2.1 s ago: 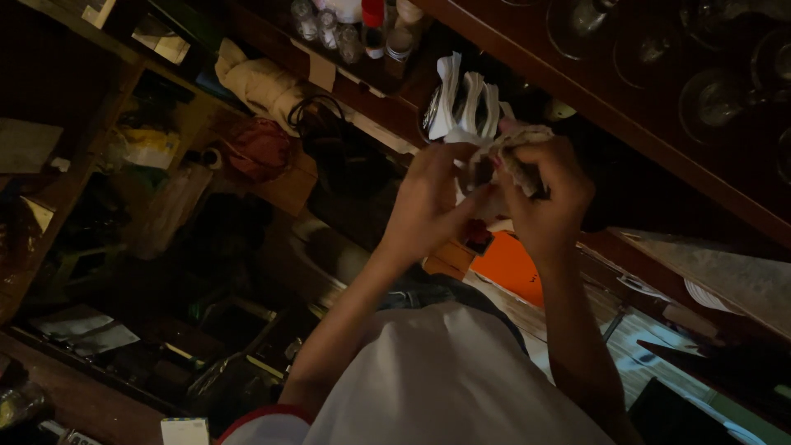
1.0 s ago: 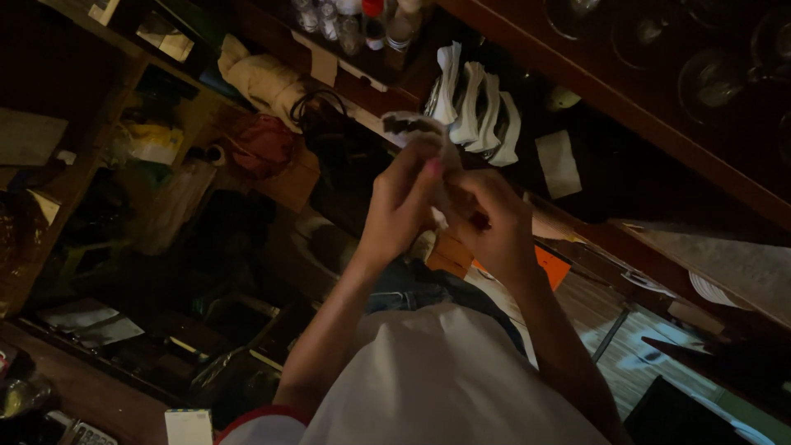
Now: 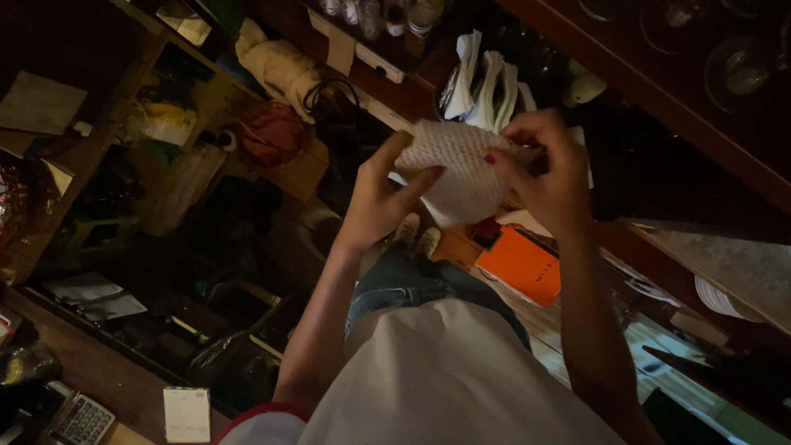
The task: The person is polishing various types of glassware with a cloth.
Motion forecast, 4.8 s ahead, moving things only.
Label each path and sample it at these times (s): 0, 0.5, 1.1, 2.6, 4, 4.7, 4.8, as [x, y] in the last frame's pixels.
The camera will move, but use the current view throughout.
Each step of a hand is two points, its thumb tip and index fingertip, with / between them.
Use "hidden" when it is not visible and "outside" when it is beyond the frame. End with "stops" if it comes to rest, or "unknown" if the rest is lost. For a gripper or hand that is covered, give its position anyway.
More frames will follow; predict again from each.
white textured cloth: [460, 169] [463, 159] [482, 159] [483, 172] [484, 159] [478, 187] [494, 188]
left hand: [431, 174]/[412, 136] [430, 170]/[414, 116] [443, 179]/[415, 113] [444, 154]/[401, 108] [456, 176]/[443, 139] [470, 185]/[436, 113] [478, 209]/[483, 169]
right hand: [493, 157]/[510, 134] [485, 168]/[505, 125] [507, 145]/[537, 109] [521, 152]/[555, 114] [514, 173]/[526, 137] [495, 198]/[514, 155] [489, 202]/[517, 149]

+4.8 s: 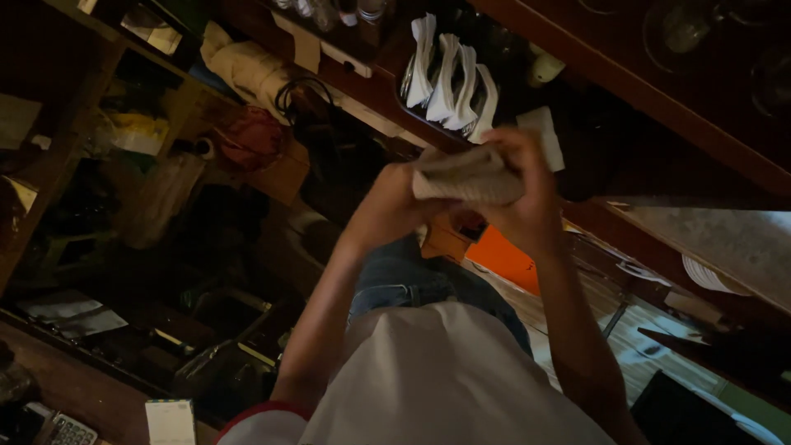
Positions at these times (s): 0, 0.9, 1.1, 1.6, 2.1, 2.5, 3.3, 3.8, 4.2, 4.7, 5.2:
white textured cloth: [466, 180] [470, 181] [461, 213] [443, 203] [412, 220] [403, 233] [392, 238] [403, 249] [404, 243] [408, 247] [393, 219]
left hand: [452, 203]/[454, 163] [445, 189]/[457, 177] [418, 172]/[444, 172] [421, 196]/[431, 173] [402, 224]/[408, 203] [403, 237]/[412, 225] [388, 238]/[391, 231] [397, 241]/[402, 233] [391, 243]/[394, 230] [402, 245]/[400, 226] [387, 217]/[386, 212]
right hand: [463, 195]/[485, 139] [479, 204]/[488, 179] [491, 197]/[500, 184] [494, 208]/[450, 184] [420, 223]/[417, 191] [413, 236]/[410, 214] [400, 237]/[406, 225] [412, 248]/[424, 239] [420, 245]/[436, 233] [412, 242]/[422, 228] [401, 219]/[407, 201]

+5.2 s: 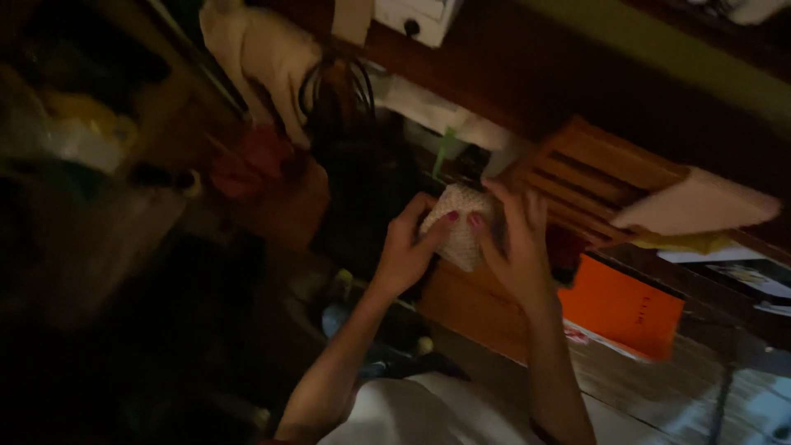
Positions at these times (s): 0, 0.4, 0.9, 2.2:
white textured cloth: [461, 222] [427, 144] [445, 101] outside
left hand: [448, 219]/[446, 213] [417, 149]/[423, 142] [433, 111]/[443, 102] outside
right hand: [476, 221]/[489, 184] [413, 176]/[444, 100] [421, 113]/[461, 59] outside

